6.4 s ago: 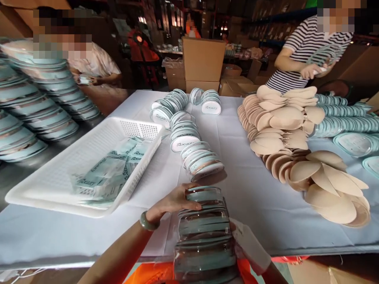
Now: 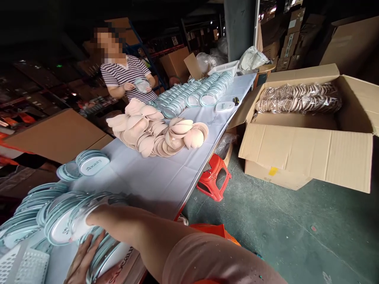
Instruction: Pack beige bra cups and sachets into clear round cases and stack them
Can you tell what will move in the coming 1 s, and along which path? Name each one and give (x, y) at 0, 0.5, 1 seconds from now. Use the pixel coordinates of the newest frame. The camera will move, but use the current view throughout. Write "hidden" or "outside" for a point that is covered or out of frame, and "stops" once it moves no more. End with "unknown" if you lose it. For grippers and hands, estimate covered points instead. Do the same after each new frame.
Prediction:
row of clear round cases: (113, 261) (108, 247) (104, 234)

